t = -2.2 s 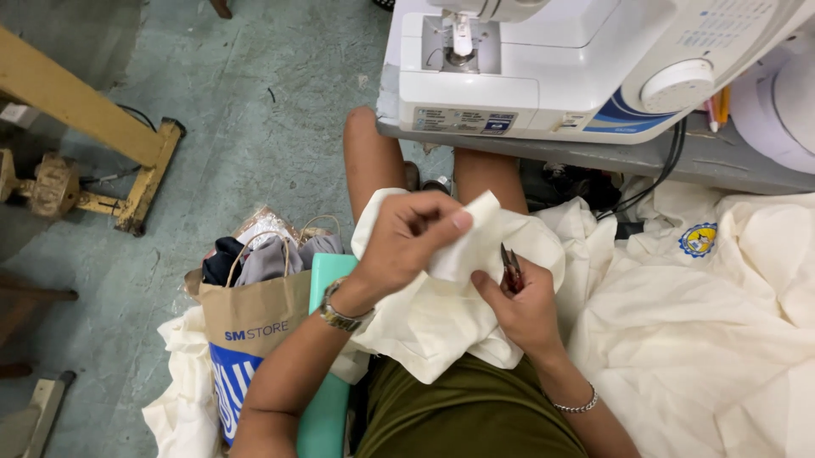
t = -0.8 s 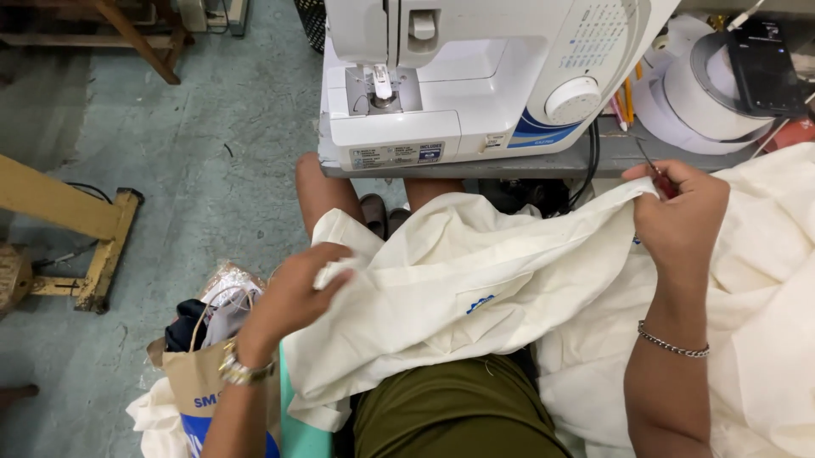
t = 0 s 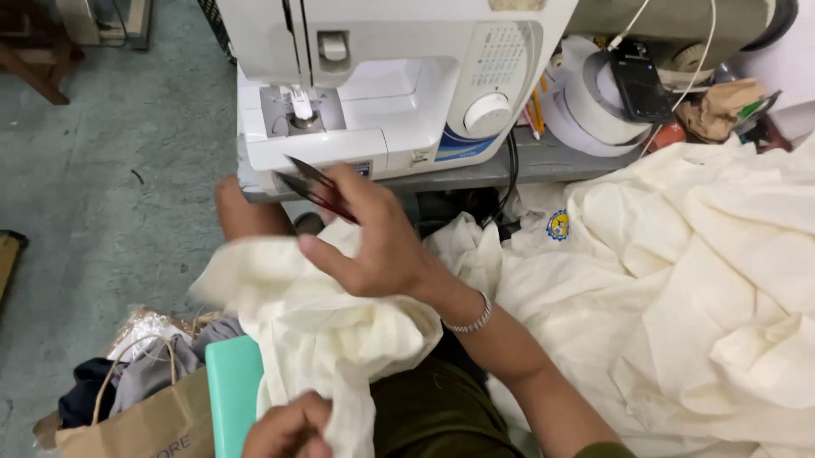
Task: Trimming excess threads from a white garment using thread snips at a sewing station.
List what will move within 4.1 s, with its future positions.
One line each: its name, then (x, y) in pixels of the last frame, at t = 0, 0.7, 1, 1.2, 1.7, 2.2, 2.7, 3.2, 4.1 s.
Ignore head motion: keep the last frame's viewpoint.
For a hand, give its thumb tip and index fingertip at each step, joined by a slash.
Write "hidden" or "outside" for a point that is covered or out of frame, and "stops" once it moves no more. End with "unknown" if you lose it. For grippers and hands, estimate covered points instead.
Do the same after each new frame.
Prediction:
white garment: (334, 328) (312, 294) (304, 301) (295, 307) (316, 277) (306, 272) (301, 281) (312, 282) (289, 282)
red thread snips: (321, 191) (411, 296) (391, 319) (379, 289) (436, 297) (414, 283) (424, 270) (380, 337) (368, 347)
left hand: (326, 420)/(316, 448) (328, 338)/(340, 322) (304, 291)/(321, 288) (186, 286)/(212, 275) (298, 291)/(340, 283) (350, 311)/(362, 304) (347, 322)/(345, 339) (347, 392)/(317, 407) (308, 300)/(306, 334)
right hand: (308, 235)/(326, 207) (400, 298)/(396, 330) (365, 321)/(355, 325) (359, 289)/(365, 281) (393, 297)/(385, 276) (382, 279)/(390, 294) (399, 274)/(408, 242) (363, 356)/(358, 347) (377, 319)/(358, 360)

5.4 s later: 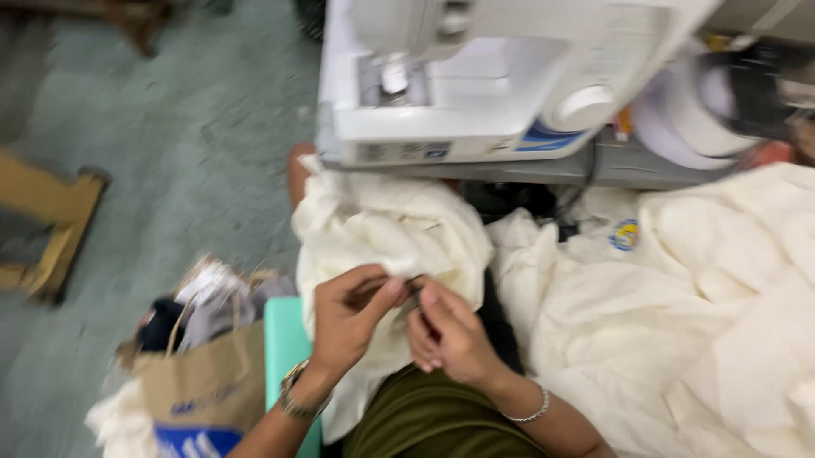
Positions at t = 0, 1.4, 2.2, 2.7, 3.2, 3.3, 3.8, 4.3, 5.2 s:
white garment: (392, 244) (381, 249) (374, 252) (375, 251) (382, 251) (383, 250) (382, 246) (379, 249) (378, 251)
red thread snips: (423, 305) (416, 313) (412, 308) (421, 308) (418, 297) (417, 296) (423, 302) (418, 291) (414, 292)
left hand: (399, 284)/(397, 288) (398, 281)/(400, 272) (391, 282)/(393, 284) (393, 283)/(395, 279) (403, 285)/(407, 281) (402, 286)/(407, 281) (401, 279)/(402, 264) (402, 282)/(403, 279) (397, 276)/(402, 279)
right hand: (427, 294)/(402, 297) (422, 295)/(381, 307) (414, 294)/(384, 311) (420, 286)/(399, 312) (425, 288)/(409, 322) (424, 288)/(411, 323) (426, 281)/(398, 310) (423, 282)/(410, 318) (419, 279)/(401, 313)

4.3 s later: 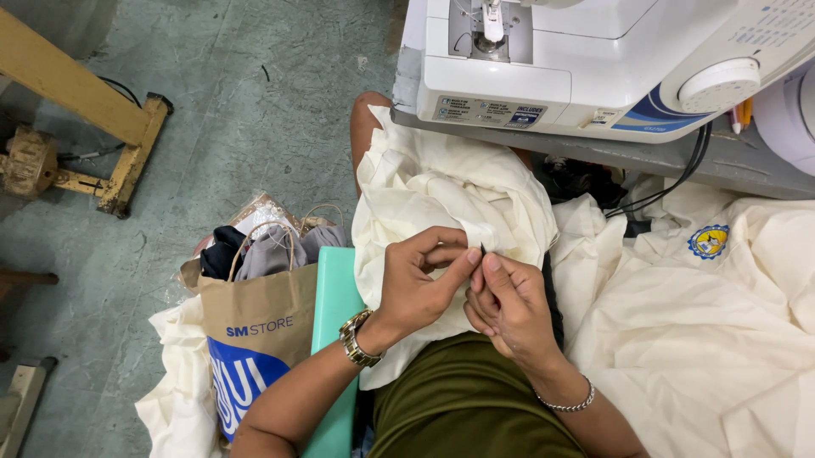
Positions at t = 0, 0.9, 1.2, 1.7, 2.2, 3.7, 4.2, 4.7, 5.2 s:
white garment: (452, 214) (451, 216) (451, 218) (451, 215) (451, 217) (452, 214) (454, 227) (463, 227) (459, 220)
red thread snips: (485, 265) (481, 265) (481, 264) (487, 275) (484, 262) (510, 269) (462, 305) (477, 293) (492, 294)
left hand: (471, 253)/(473, 250) (468, 246)/(473, 250) (471, 249)/(476, 253) (470, 244)/(474, 249) (474, 249)/(480, 251) (461, 248)/(462, 251) (454, 248)/(448, 251) (458, 253)/(459, 246) (477, 259)/(478, 262)
right hand: (493, 256)/(472, 291) (489, 253)/(465, 284) (491, 253)/(471, 290) (491, 253)/(468, 286) (491, 253)/(473, 288) (485, 258)/(485, 255) (448, 294)/(458, 304) (483, 297)/(459, 320) (500, 270)/(460, 298)

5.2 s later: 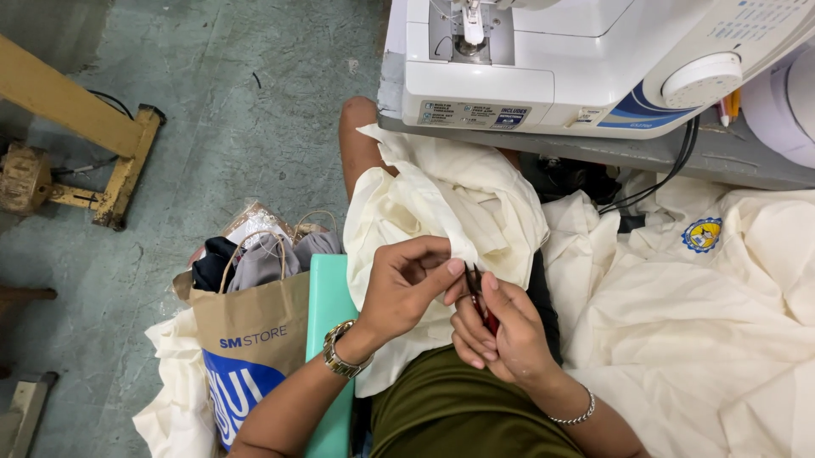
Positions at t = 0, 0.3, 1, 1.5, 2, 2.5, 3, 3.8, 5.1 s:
red thread snips: (480, 299) (482, 300) (480, 293) (486, 283) (482, 277) (487, 286) (485, 282) (483, 275) (480, 278)
left hand: (462, 265)/(465, 268) (459, 262)/(460, 260) (459, 258)/(459, 261) (461, 260)/(467, 245) (471, 260)/(473, 256) (470, 259)/(473, 249) (467, 259)/(468, 242) (474, 263)/(468, 262) (471, 258)/(470, 267)
right hand: (487, 275)/(448, 304) (487, 276)/(450, 302) (484, 268)/(451, 298) (489, 258)/(459, 289) (490, 261)/(468, 295) (492, 257)/(468, 293) (490, 254)/(470, 293) (490, 259)/(479, 299) (488, 263)/(469, 301)

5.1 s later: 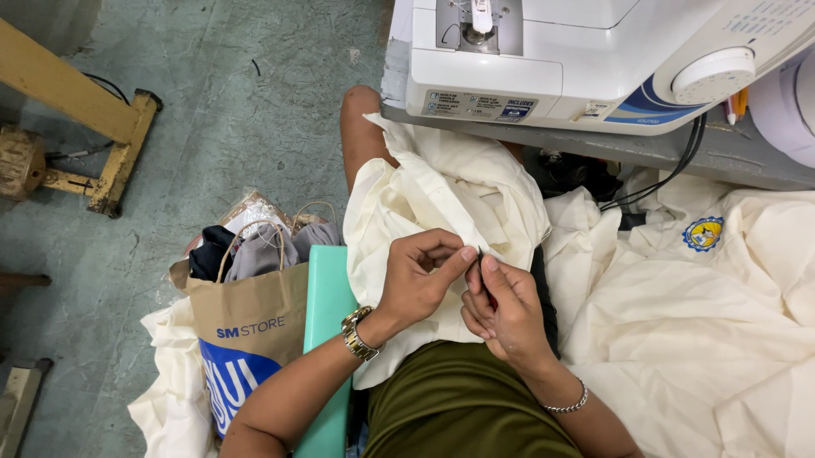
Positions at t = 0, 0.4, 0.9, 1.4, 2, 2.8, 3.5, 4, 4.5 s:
red thread snips: (483, 270) (480, 269) (478, 265) (498, 266) (498, 259) (489, 288) (484, 285) (483, 278) (494, 276)
left hand: (474, 249)/(473, 259) (471, 251)/(474, 258) (469, 249)/(473, 256) (460, 242)/(462, 248) (458, 242)/(464, 233) (466, 241)/(453, 255) (467, 249)/(468, 249) (469, 251)/(468, 249) (476, 253)/(482, 239)
right hand: (491, 255)/(471, 293) (490, 257)/(473, 295) (490, 255)/(475, 295) (474, 252)/(479, 257) (473, 251)/(475, 238) (500, 264)/(462, 288) (490, 260)/(453, 282) (492, 255)/(460, 282) (501, 250)/(470, 279)

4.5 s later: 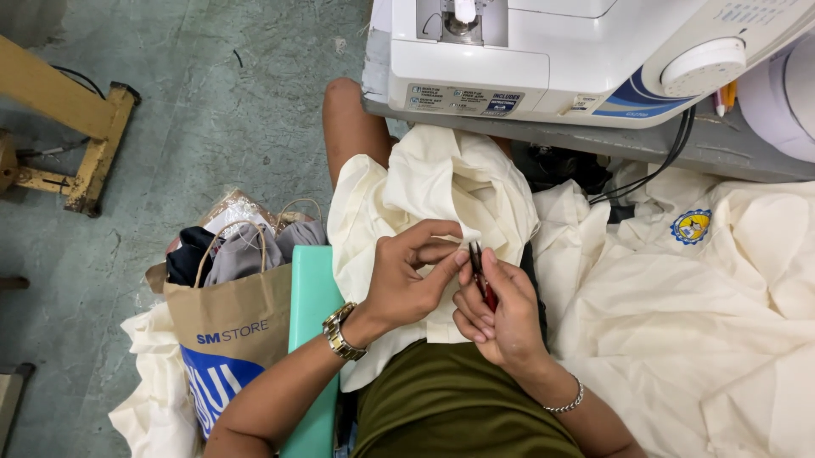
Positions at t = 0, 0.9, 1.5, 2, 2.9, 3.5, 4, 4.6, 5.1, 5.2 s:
red thread snips: (483, 276) (475, 269) (477, 276) (473, 271) (471, 263) (476, 274) (485, 278) (471, 265) (482, 266) (484, 266)
left hand: (464, 253)/(470, 239) (462, 250)/(466, 248) (463, 247)/(465, 243) (462, 248)/(461, 243) (459, 249)/(461, 242) (453, 249)/(459, 235) (469, 254)/(465, 244) (462, 247)/(457, 256) (447, 240)/(446, 238) (443, 243)/(441, 237)
right hand: (490, 249)/(459, 279) (484, 252)/(467, 293) (484, 249)/(459, 282) (482, 247)/(455, 279) (479, 248)/(462, 288) (482, 244)/(458, 282) (490, 247)/(466, 288) (478, 247)/(463, 290) (485, 251)/(467, 278) (465, 256)/(462, 259)

